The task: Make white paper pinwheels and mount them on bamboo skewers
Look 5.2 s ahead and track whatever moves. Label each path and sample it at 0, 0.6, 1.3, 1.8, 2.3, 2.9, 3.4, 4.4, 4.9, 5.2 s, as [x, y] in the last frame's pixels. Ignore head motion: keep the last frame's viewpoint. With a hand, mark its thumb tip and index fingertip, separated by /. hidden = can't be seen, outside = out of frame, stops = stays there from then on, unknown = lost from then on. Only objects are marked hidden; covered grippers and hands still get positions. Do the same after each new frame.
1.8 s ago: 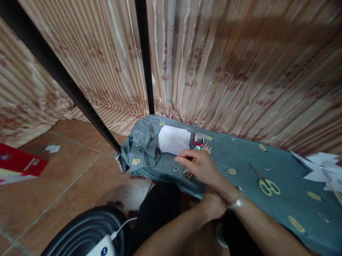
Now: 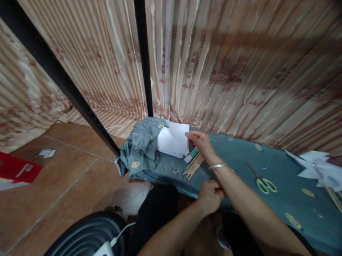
white square paper sheet: [178, 137] [242, 170] [232, 179] [227, 175] [225, 175] [229, 175] [232, 180] [237, 181] [236, 179] [236, 185]
right hand: [185, 133]/[185, 138] [252, 196]/[245, 191] [239, 175]/[233, 173] [234, 173]/[229, 169] [234, 173]/[229, 168] [233, 183]/[235, 171] [254, 191]/[255, 181] unknown

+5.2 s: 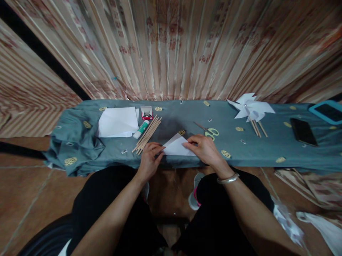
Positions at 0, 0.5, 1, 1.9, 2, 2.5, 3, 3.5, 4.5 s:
left hand: [163, 152]/[166, 147] [168, 151]/[170, 138] [176, 157]/[169, 137] [164, 156]/[172, 151] [171, 162]/[175, 155] [170, 157]/[173, 158] [167, 152]/[168, 143] [179, 166]/[181, 150] [177, 167]/[179, 150]
right hand: [185, 143]/[186, 146] [190, 137]/[191, 129] [184, 148]/[181, 139] [189, 158]/[182, 154] [190, 158]/[184, 155] [189, 148]/[189, 152] [183, 140]/[184, 143] [181, 139]/[183, 141] [180, 141]/[182, 140]

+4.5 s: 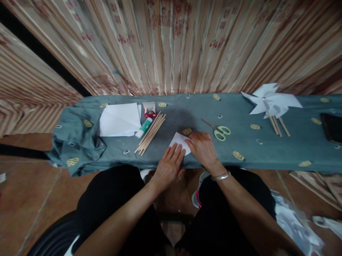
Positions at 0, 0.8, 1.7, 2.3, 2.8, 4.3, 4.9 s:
white square paper sheet: [180, 142] [178, 146] [181, 146] [182, 147] [183, 146] [180, 147] [182, 150]
left hand: [183, 169]/[185, 151] [167, 172]/[171, 155] [163, 177]/[165, 159] [173, 175]/[176, 157] [168, 175]/[174, 157] [162, 171]/[161, 166] [165, 165]/[165, 168]
right hand: [186, 140]/[188, 139] [186, 147]/[188, 137] [207, 146]/[200, 136] [191, 148]/[201, 135] [206, 145]/[200, 137] [201, 155]/[191, 149] [220, 85]/[233, 42]

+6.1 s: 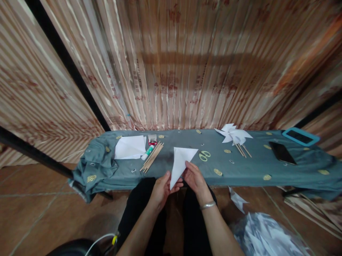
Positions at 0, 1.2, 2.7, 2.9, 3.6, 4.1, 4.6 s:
white square paper sheet: [181, 161] [174, 164] [150, 137] [150, 137] [155, 137] [159, 137] [160, 138]
green-handled scissors: [203, 154] [203, 154] [182, 156] [180, 162] [176, 168] stops
left hand: [172, 170]/[179, 176] [177, 176]/[172, 174] [161, 145]/[158, 143] [160, 145]/[157, 143] [163, 145]/[161, 146] [167, 147]/[164, 148] [167, 148]/[165, 149]
right hand: [186, 162]/[184, 161] [198, 153]/[192, 156] [183, 159]/[181, 156] [181, 164]/[178, 161] [175, 171]/[171, 167] [175, 169]/[171, 165] [175, 168]/[171, 165]

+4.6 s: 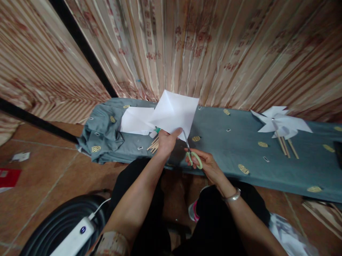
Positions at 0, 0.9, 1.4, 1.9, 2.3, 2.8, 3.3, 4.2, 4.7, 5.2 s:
white square paper sheet: [175, 114] [177, 113] [177, 114] [180, 115] [182, 116] [184, 117] [185, 119] [187, 120] stops
left hand: [183, 129]/[179, 129] [181, 129]/[179, 130] [181, 129]/[179, 130] [183, 131]/[181, 132] [185, 133]/[182, 132] [186, 134]/[184, 134] [188, 134]/[185, 135] [189, 136]/[186, 137] [190, 138]/[187, 139] [189, 136]/[186, 135]
right hand: [190, 158]/[184, 151] [190, 158]/[185, 151] [191, 158]/[186, 151] [191, 157]/[187, 150] [191, 157]/[187, 149] [191, 156]/[188, 149] [191, 156]/[189, 151] [191, 155]/[191, 155] [192, 154]/[192, 156] [191, 155]/[189, 153]

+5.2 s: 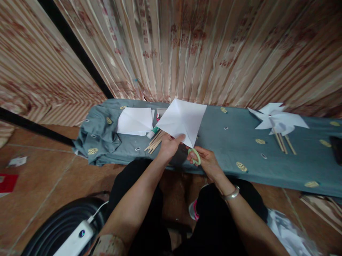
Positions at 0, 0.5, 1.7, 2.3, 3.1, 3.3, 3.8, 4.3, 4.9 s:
white square paper sheet: [182, 121] [180, 121] [193, 133] [176, 120] [179, 122] [179, 122] [177, 121] [179, 121] [179, 123]
green-handled scissors: [193, 151] [211, 147] [212, 145] [193, 162] [192, 160] stops
left hand: [186, 135]/[183, 135] [177, 134]/[177, 133] [185, 131]/[182, 127] [166, 121]/[164, 117] [170, 122]/[168, 122] [170, 122]/[168, 121] [169, 122]/[167, 120] [171, 123]/[168, 121] [172, 124]/[169, 121]
right hand: [188, 154]/[186, 153] [210, 148]/[203, 147] [206, 138]/[207, 140] [189, 167]/[183, 161] [186, 165]/[182, 159] [186, 165]/[182, 159] [185, 165]/[183, 158] stops

